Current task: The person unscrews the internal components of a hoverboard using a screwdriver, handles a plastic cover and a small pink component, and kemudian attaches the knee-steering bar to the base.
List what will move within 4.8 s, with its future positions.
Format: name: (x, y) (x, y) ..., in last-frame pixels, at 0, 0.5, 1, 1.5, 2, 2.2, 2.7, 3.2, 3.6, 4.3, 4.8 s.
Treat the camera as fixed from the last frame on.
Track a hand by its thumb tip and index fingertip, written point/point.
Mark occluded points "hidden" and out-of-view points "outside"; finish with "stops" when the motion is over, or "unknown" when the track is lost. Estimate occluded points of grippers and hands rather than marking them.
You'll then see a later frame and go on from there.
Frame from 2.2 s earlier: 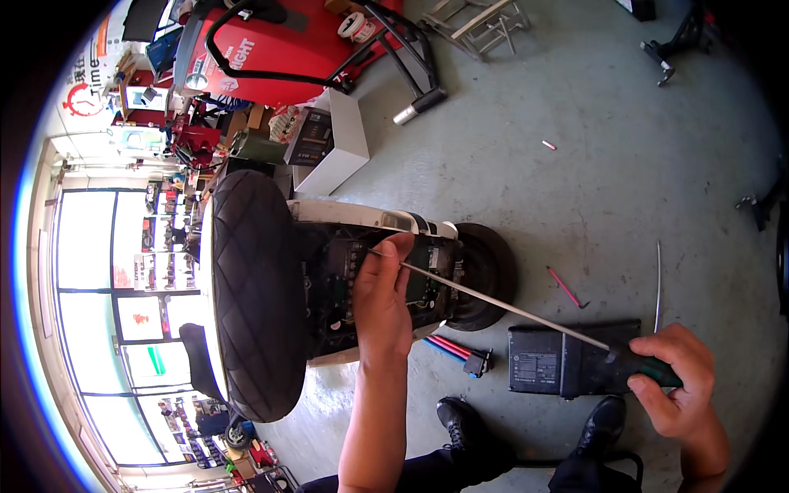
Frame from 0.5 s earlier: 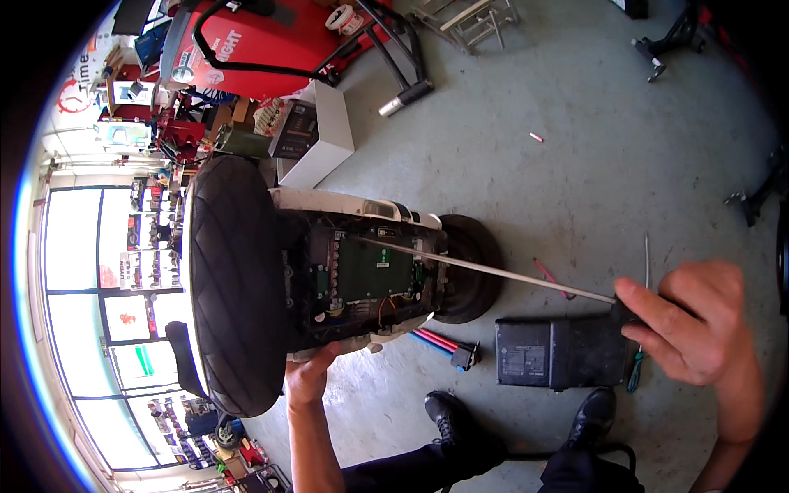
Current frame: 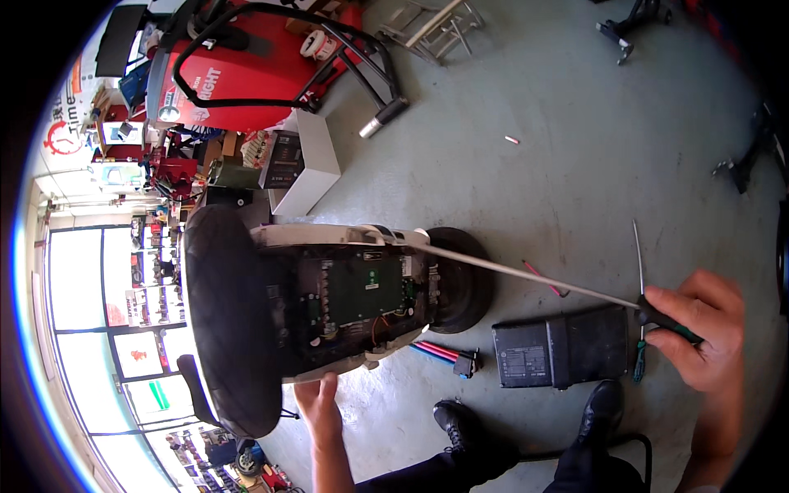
long screwdriver with green and black handle: (561, 285) (544, 283) (531, 277) (533, 264) (522, 260) (520, 257) (517, 283) (543, 279) (701, 230) (685, 259) (685, 259)
black battery pack: (561, 349) (561, 349) (561, 349) (561, 349) (561, 349) (561, 349) (561, 349) (561, 349) (561, 349) (557, 344) (545, 362)
left hand: (331, 374)/(313, 349) (421, 265)/(424, 257) (416, 259)/(420, 251) (415, 260)/(421, 254) (353, 372)/(322, 350) (353, 362)/(319, 328) (354, 361)/(324, 324) (346, 364)/(334, 340) (347, 345)/(319, 320) (500, 373)/(496, 369) (484, 384)/(481, 377)
right hand: (648, 340)/(654, 291) (601, 323)/(596, 293) (594, 316)/(590, 284) (607, 293)/(609, 260) (597, 277)/(586, 247) (596, 268)/(579, 244) (583, 291)/(573, 268) (589, 300)/(584, 282) (698, 272)/(704, 262) (608, 330)/(629, 307) (595, 352)/(619, 331)

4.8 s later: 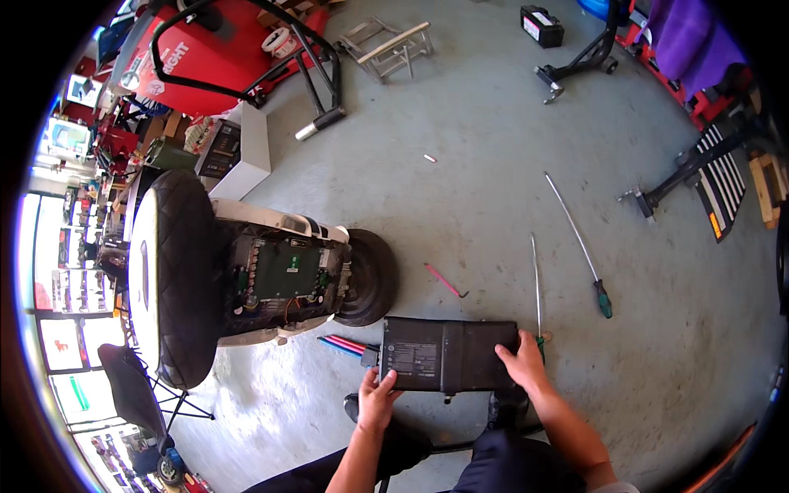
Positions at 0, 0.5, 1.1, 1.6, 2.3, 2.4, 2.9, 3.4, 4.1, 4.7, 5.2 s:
white self-balancing hoverboard: (269, 274) (269, 274) (269, 274) (264, 259) (409, 177) (437, 172) (473, 202) (450, 211) stops
black battery pack: (449, 355) (416, 362) (444, 352) (433, 353) (433, 353) (433, 353) (433, 353) (433, 353) (436, 357) (445, 319) (456, 292)
left hand: (391, 373)/(388, 367) (375, 346)/(369, 339) (416, 316)/(397, 310) (293, 304)/(253, 294) (417, 178)/(387, 149) (441, 168)/(415, 138) (494, 197)/(497, 166) (487, 226)/(479, 191) (401, 376)/(409, 373) (434, 301)/(454, 289) (438, 280)/(461, 267)
right hand: (497, 348)/(520, 331) (464, 381)/(463, 387) (238, 347)/(196, 278) (241, 344)/(158, 283) (533, 157)/(564, 78) (556, 158)/(588, 99) (582, 220)/(605, 204) (580, 269)/(603, 261) (452, 360)/(468, 345) (457, 359)/(442, 338) (463, 326)/(446, 306)

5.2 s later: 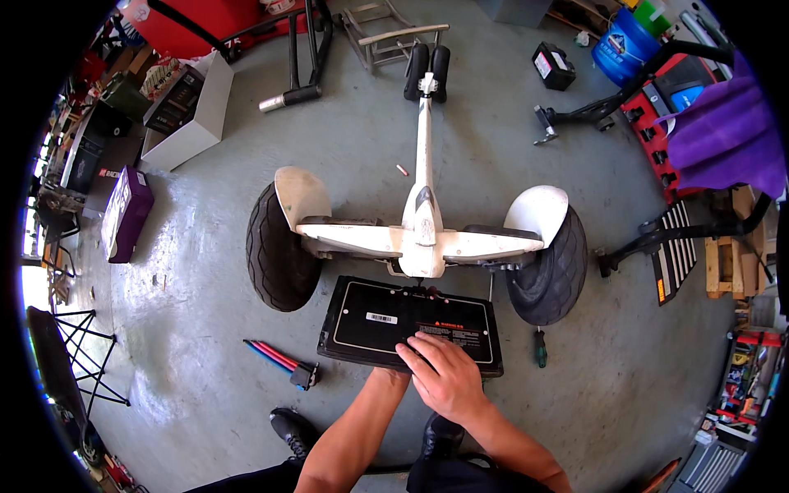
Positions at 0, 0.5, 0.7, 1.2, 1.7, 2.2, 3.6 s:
black battery pack: (411, 327) (414, 318) (413, 323) (411, 324) (411, 314) (412, 297) (399, 266)
left hand: (388, 307)/(415, 298) (392, 302)/(419, 294) (393, 308)/(419, 300) (397, 308)/(423, 300) (397, 303)/(422, 300) (393, 285)/(423, 275) (373, 307)/(342, 271)
right hand: (418, 368)/(405, 346) (423, 356)/(407, 333) (423, 360)/(406, 336) (427, 360)/(409, 338) (426, 347)/(408, 325) (432, 325)/(412, 296) (466, 280)/(471, 221)

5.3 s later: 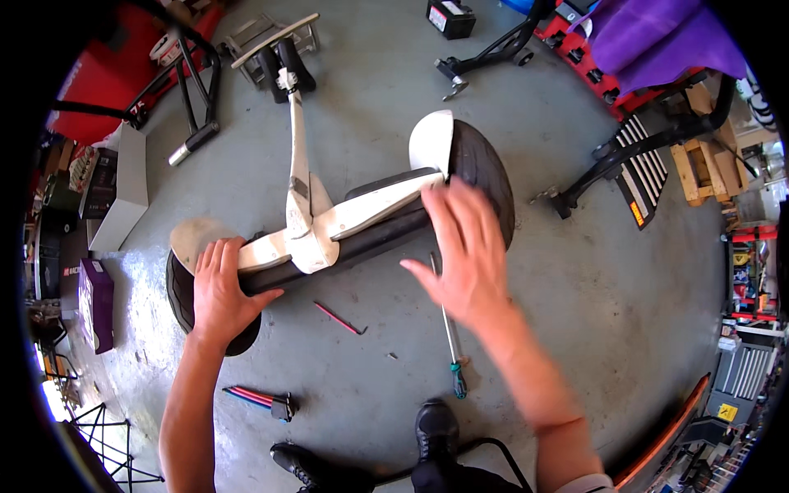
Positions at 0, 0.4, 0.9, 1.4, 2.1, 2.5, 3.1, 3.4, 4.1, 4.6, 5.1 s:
pink hex key: (338, 318) (338, 318) (338, 318) (338, 318) (333, 383) (329, 382) (421, 313) (440, 267) (436, 256) (444, 264) (447, 263)
small metal screw: (392, 356) (392, 356) (395, 354) (364, 356) (309, 355) (333, 336) (390, 288) (430, 228) stops
left hand: (266, 287)/(239, 241) (278, 286)/(249, 237) (274, 298)/(233, 244) (355, 387)/(360, 385) (297, 349)/(307, 346) (294, 356)/(305, 355) (399, 285)/(412, 284) (427, 232)/(437, 232) (422, 230)/(432, 228) (430, 231)/(437, 229) (432, 230)/(440, 226)
right hand: (412, 254)/(433, 198) (422, 224)/(417, 168) (406, 356)/(415, 350) (362, 376)/(363, 370) (354, 405)/(353, 394) (350, 400)/(348, 390) (425, 347)/(423, 333) (450, 298)/(449, 280) (448, 281)/(446, 268) (454, 278)/(440, 274) (450, 280)/(457, 276)

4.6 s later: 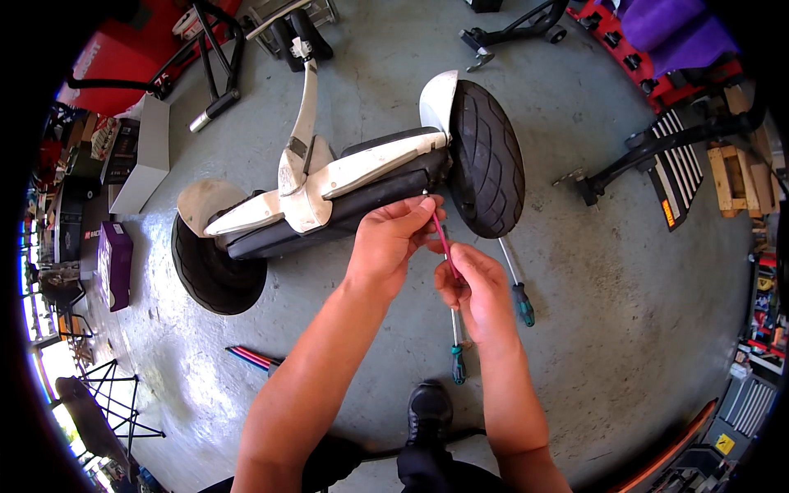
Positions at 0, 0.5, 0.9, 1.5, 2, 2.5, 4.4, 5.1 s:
pink hex key: (444, 238) (447, 237) (440, 242) (444, 242) (439, 238) (437, 233) (434, 221) (430, 223)
left hand: (429, 201)/(438, 200) (430, 199)/(441, 196) (429, 199)/(439, 196) (433, 203)/(438, 208) (439, 208)/(438, 217) stops
right hand: (450, 253)/(438, 248) (447, 255)/(456, 251) (446, 276)/(439, 265) (460, 275)/(440, 264) (438, 280)/(448, 261) (454, 261)/(450, 260) (433, 246)/(429, 248) (429, 245)/(429, 251)

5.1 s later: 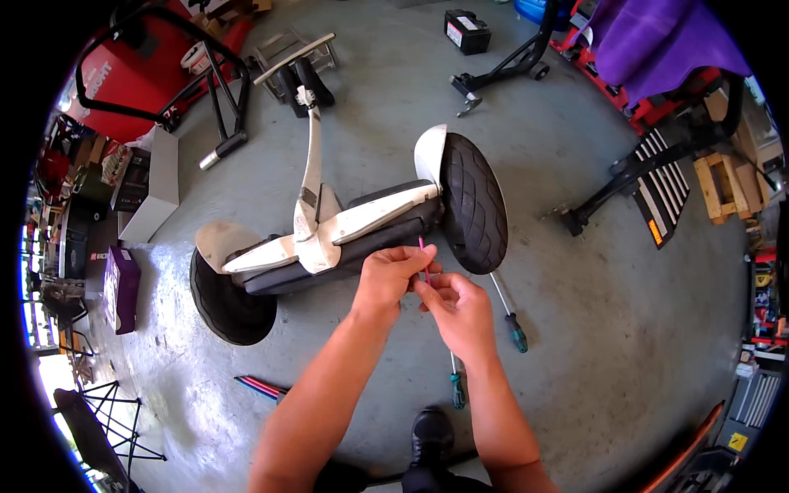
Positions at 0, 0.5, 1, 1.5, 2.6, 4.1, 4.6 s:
pink hex key: (425, 263) (428, 260) (324, 322) (285, 324) (279, 322) stops
left hand: (427, 247)/(430, 258) (430, 249)/(432, 260) (321, 325)/(331, 315) (286, 350)/(301, 342) (284, 339)/(302, 345) stops
right hand: (424, 282)/(425, 287) (435, 280)/(431, 286) (323, 336)/(329, 332) (274, 319)/(283, 325) (272, 315)/(275, 312) (274, 310)/(275, 315) (274, 310)/(268, 319)

